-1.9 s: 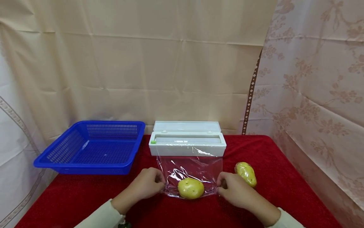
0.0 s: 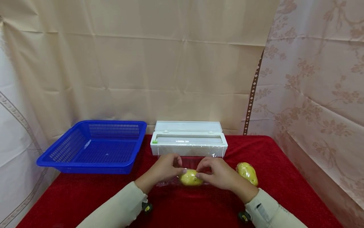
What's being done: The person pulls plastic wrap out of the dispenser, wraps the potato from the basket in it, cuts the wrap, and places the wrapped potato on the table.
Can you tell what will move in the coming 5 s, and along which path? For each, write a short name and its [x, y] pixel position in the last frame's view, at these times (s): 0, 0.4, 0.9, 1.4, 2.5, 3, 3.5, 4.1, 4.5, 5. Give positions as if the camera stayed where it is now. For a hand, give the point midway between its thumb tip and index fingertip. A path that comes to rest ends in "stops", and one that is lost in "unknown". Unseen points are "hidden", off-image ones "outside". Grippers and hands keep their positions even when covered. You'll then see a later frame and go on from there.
yellow potato: [191, 178] [191, 175] [192, 171] [192, 167] [191, 167] [191, 168] [191, 168] [186, 167] stops
clear plastic wrap sheet: [191, 167] [192, 166] [192, 164] [192, 163] [192, 162] [192, 163] [191, 163] [175, 165] stops
left hand: [184, 169] [187, 167] [188, 167] [187, 165] [185, 163] [183, 162] [178, 159] [159, 145] [156, 145] [155, 142]
right hand: [197, 175] [197, 178] [195, 169] [195, 165] [196, 165] [197, 165] [197, 162] [186, 150] [176, 145] [165, 140]

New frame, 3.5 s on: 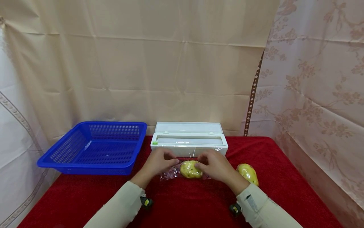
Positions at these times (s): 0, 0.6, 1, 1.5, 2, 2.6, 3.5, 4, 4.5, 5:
green slide cutter: [155, 143] [155, 143] [155, 143] [155, 143] [155, 143] [155, 143] [157, 143] [160, 143] [165, 143] [169, 143]
left hand: [178, 160] [159, 146] [156, 146] stops
right hand: [197, 163] [187, 150] [177, 146] [165, 141] [159, 141] [156, 141] [158, 142] [161, 143] [166, 143] [170, 143]

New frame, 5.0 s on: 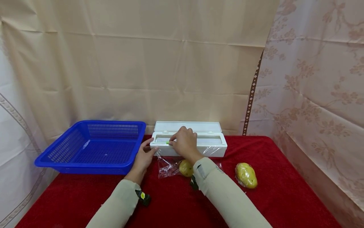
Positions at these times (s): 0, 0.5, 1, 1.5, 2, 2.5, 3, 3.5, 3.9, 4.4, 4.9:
green slide cutter: [168, 142] [173, 143] [177, 143] [182, 143] [185, 143] [187, 143] [191, 143] [202, 144] [207, 144] [209, 143] [219, 144]
right hand: [170, 142] [175, 142] [179, 142] [183, 142] [187, 143] [189, 143] [193, 143] [203, 143] [209, 144] [211, 144] [221, 144]

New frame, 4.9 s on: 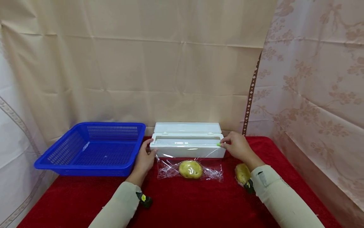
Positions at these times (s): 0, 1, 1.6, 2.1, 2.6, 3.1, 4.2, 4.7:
left hand: [155, 144] [155, 144] [160, 148] [158, 151] [159, 150] [159, 152] [159, 165] [159, 169]
right hand: [221, 144] [224, 143] [218, 147] [220, 147] [217, 147] [219, 149] [223, 168] [222, 176]

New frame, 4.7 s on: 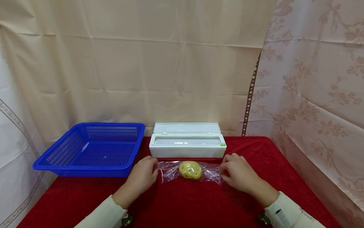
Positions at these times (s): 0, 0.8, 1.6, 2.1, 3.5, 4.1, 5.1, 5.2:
yellow potato: [190, 170] [190, 170] [190, 169] [190, 169] [192, 177] [189, 182] [189, 185] [189, 185]
clear plastic wrap sheet: [190, 170] [190, 171] [190, 169] [190, 169] [194, 183] [190, 188] [190, 191] [190, 191]
left hand: [158, 169] [159, 167] [169, 169] [168, 167] [184, 178] [183, 178] [183, 199] [184, 202]
right hand: [222, 176] [221, 177] [208, 170] [208, 168] [198, 173] [196, 178] [199, 200] [199, 204]

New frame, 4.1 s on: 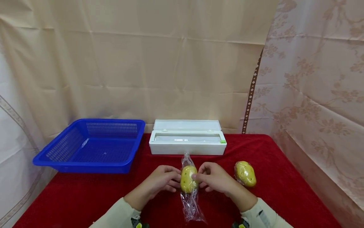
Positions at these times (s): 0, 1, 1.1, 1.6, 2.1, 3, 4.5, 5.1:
left hand: [182, 175] [183, 196] [184, 199] [184, 200] [188, 199] [188, 184] [188, 181] [189, 185]
right hand: [196, 176] [199, 198] [198, 201] [195, 201] [197, 191] [195, 183] [193, 177] [195, 181]

